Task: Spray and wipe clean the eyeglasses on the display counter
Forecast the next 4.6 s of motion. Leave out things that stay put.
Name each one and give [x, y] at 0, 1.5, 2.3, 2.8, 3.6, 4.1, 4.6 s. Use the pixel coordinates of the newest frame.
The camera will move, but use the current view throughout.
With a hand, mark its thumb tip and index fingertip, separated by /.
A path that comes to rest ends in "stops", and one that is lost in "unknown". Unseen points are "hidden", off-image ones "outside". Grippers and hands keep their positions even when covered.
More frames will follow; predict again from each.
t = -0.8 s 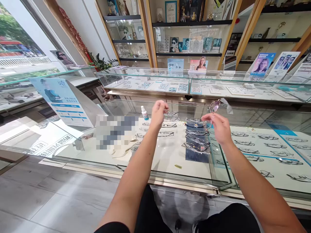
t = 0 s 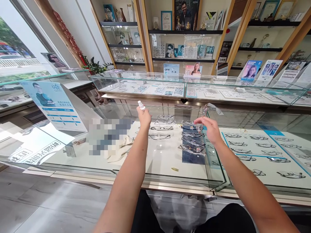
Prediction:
thin metal-rimmed eyeglasses: [203, 115] [196, 119] stops
small white spray bottle with blue label: [142, 108] [184, 124] [153, 110] [139, 116] stops
cream cleaning cloth: [119, 149] [119, 149] [119, 149] [119, 149] [119, 149] [120, 154] [125, 141]
left hand: [150, 110]/[146, 107] [187, 120]/[185, 127] [157, 111]/[156, 111] [144, 117]/[142, 115] [151, 125]/[151, 124] [129, 144]/[130, 144] [123, 124]/[116, 129]

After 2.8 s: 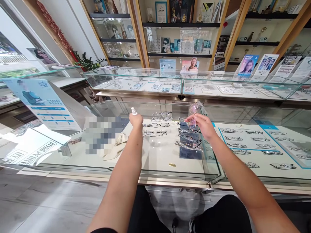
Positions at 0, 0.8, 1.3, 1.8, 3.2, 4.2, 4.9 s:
thin metal-rimmed eyeglasses: [192, 116] [195, 115] [192, 118] [193, 116] [198, 112] [185, 122] [187, 123]
cream cleaning cloth: [115, 148] [115, 148] [115, 153] [119, 139] [177, 108] [178, 115] [183, 116]
left hand: [140, 115]/[138, 113] [146, 122]/[146, 122] [125, 142]/[125, 142] [116, 122]/[109, 127] [170, 102]/[167, 100] [176, 108]/[175, 107] [185, 115]/[182, 107]
right hand: [192, 115]/[187, 120] [195, 116]/[190, 119] [192, 118]/[188, 122] [192, 117]/[188, 122] [197, 113]/[191, 118] [186, 124]/[182, 131] [186, 122]/[183, 129]

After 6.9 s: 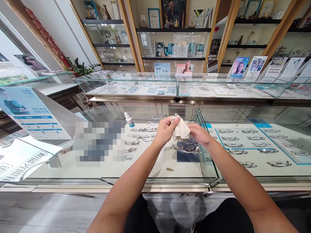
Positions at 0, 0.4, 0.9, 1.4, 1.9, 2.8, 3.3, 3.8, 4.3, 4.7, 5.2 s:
cream cleaning cloth: [181, 128] [181, 124] [180, 122] [188, 134] [190, 136] [187, 133] [185, 132] [186, 131] [183, 131] [187, 130] [186, 131]
left hand: [180, 117]/[177, 126] [186, 123]/[182, 121] [177, 115]/[181, 117] [189, 125]/[186, 131] [187, 131]/[193, 134] [193, 128]/[192, 123] [184, 120]/[186, 126] [190, 129]/[190, 127] [182, 119]/[180, 128] [190, 128]/[188, 126] [185, 121]/[182, 129]
right hand: [183, 130]/[185, 134] [183, 127]/[183, 134] [185, 124]/[185, 130] [191, 117]/[186, 123] [191, 120]/[186, 127] [188, 119]/[183, 122] [186, 121]/[177, 121] [188, 119]/[184, 120] [186, 121]/[183, 122] [188, 117]/[186, 120] [186, 119]/[185, 121]

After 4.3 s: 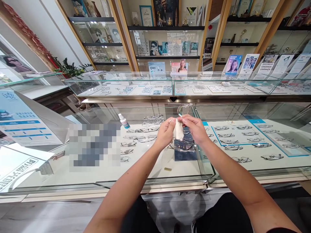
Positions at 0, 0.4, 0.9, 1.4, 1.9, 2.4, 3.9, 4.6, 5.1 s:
thin metal-rimmed eyeglasses: [181, 116] [184, 114] [181, 116] [181, 116] [201, 118] [204, 138] [167, 222] [156, 211] [153, 220]
cream cleaning cloth: [178, 130] [182, 130] [182, 131] [182, 131] [149, 139] hidden [39, 220] stops
left hand: [177, 118]/[176, 128] [186, 127]/[185, 125] [180, 120]/[178, 128] [180, 120]/[176, 128] [130, 118]/[134, 123] unknown
right hand: [182, 120]/[179, 121] [184, 117]/[182, 119] [182, 119]/[181, 120] [181, 120]/[180, 122] [205, 118]/[200, 119] [211, 146]/[207, 147] [205, 225]/[195, 198] [179, 225]/[186, 187] outside/[182, 200]

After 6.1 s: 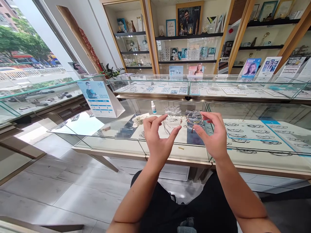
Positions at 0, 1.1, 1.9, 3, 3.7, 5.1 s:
thin metal-rimmed eyeglasses: [184, 121] [182, 119] [183, 130] [180, 145] [174, 138] hidden
left hand: [179, 125]/[168, 115] [175, 124]/[166, 112] [176, 134]/[167, 121] [177, 149]/[173, 135] [180, 141]/[179, 144] [166, 124]/[166, 124]
right hand: [194, 125]/[199, 114] [194, 128]/[202, 114] [204, 133]/[199, 131] [182, 143]/[183, 147] [179, 143]/[175, 140] [230, 135]/[236, 142]

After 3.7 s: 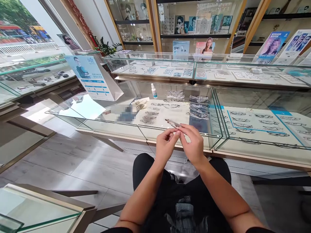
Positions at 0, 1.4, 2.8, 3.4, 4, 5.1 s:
thin metal-rimmed eyeglasses: [175, 126] hidden hidden [153, 108] stops
folded dark-rimmed eyeglasses: hidden hidden [180, 93] [195, 86] [196, 91] [196, 89]
left hand: [181, 131]/[180, 133] [167, 110]/[167, 110] [179, 91]/[178, 93] [196, 88]/[192, 91] [197, 89]/[194, 93] [196, 91]/[193, 94]
right hand: [181, 132]/[176, 129] [236, 125]/[242, 134] [233, 124]/[241, 133] [237, 122]/[239, 126] [205, 96]/[205, 97] [215, 87]/[213, 88]

